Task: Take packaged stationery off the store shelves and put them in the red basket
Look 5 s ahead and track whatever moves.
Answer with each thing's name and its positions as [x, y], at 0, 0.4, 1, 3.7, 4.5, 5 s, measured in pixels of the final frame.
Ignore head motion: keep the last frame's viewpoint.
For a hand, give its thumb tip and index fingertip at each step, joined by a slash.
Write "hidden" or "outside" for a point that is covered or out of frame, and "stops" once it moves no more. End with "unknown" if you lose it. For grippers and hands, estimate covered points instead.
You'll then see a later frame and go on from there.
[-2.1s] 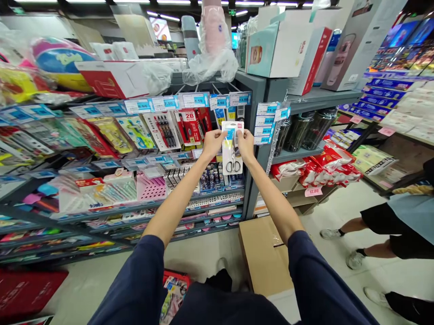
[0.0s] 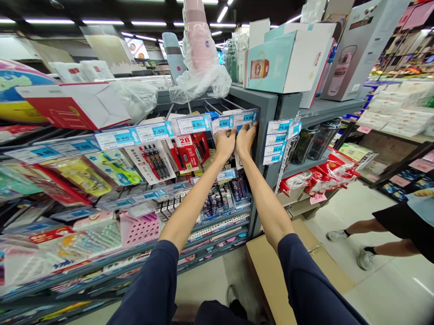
white pack of black scissors: [239, 144] [237, 143] [237, 140] hidden hidden [236, 135]
left hand: [237, 125]/[238, 127] [237, 132]/[235, 138] [233, 131]/[232, 131] outside outside outside/[164, 324]

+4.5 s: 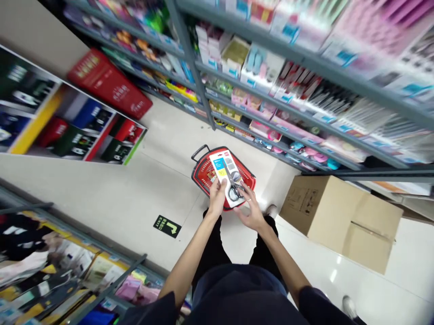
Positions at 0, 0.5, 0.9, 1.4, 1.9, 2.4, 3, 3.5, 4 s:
white pack of black scissors: [228, 178] outside outside hidden hidden hidden hidden hidden hidden

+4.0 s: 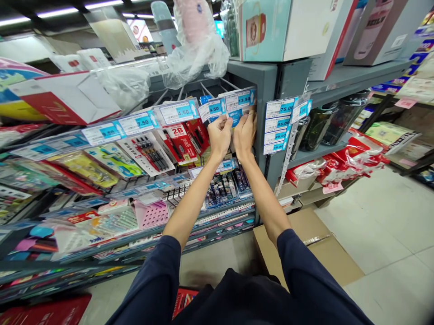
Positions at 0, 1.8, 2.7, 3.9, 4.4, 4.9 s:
left hand: [234, 114]/[233, 119] [229, 120]/[226, 114] [236, 133]/[226, 119] [205, 275]/[208, 277] outside outside
right hand: [246, 113]/[247, 102] [248, 121]/[248, 117] [247, 132]/[251, 121] [219, 258]/[219, 266] [196, 320]/[199, 322] unknown

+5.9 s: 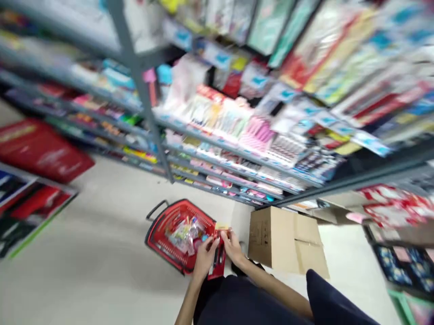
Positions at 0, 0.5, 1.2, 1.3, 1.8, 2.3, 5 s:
red pencil pack with gold top: [218, 253] [361, 213] outside outside [430, 158] [415, 118] [416, 109]
left hand: [219, 239]/[220, 239] [358, 201]/[343, 203] outside outside outside/[431, 139] outside/[431, 96] [415, 108]/[406, 97]
right hand: [222, 232]/[221, 232] [357, 221]/[341, 211] outside outside outside outside outside/[431, 98]

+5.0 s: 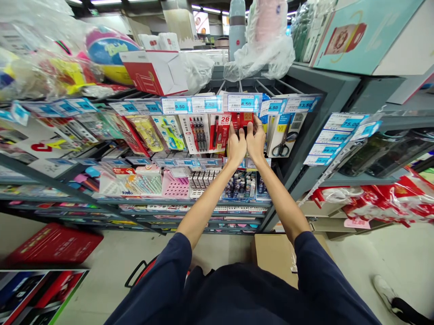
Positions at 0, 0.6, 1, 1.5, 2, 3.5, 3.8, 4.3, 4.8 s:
left hand: [241, 127]/[236, 119] [231, 123]/[232, 120] [233, 129]/[238, 124] [234, 134]/[236, 125] [222, 135]/[224, 126] [207, 136]/[209, 130] [188, 131]/[183, 124] [187, 126]/[187, 117] [174, 152]/[171, 140]
right hand: [250, 121]/[252, 111] [250, 118]/[246, 117] [251, 124]/[245, 122] [248, 130]/[247, 123] [245, 130]/[250, 121] [251, 125]/[252, 124] [229, 140]/[227, 137] [203, 134]/[197, 122] [214, 160]/[208, 147]

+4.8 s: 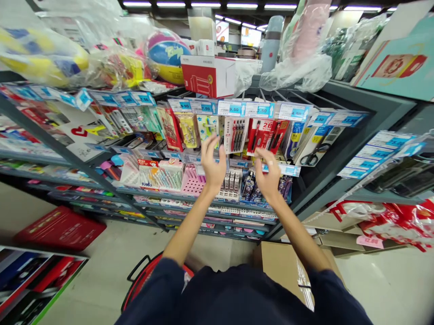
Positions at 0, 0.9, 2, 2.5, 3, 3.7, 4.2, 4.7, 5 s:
red pencil pack with gold top: hidden hidden hidden hidden hidden [145, 308] [150, 284] [275, 208] [289, 180]
left hand: [223, 150]/[223, 139] [279, 129]/[279, 125] [250, 191]/[252, 194] unknown
right hand: [257, 162]/[255, 150] [293, 131]/[291, 130] [300, 151]/[293, 154] [176, 284]/[176, 287] [162, 294]/[163, 291] [142, 323]/[149, 301] [157, 278]/[162, 271] [295, 202]/[287, 195] [310, 172]/[297, 168]

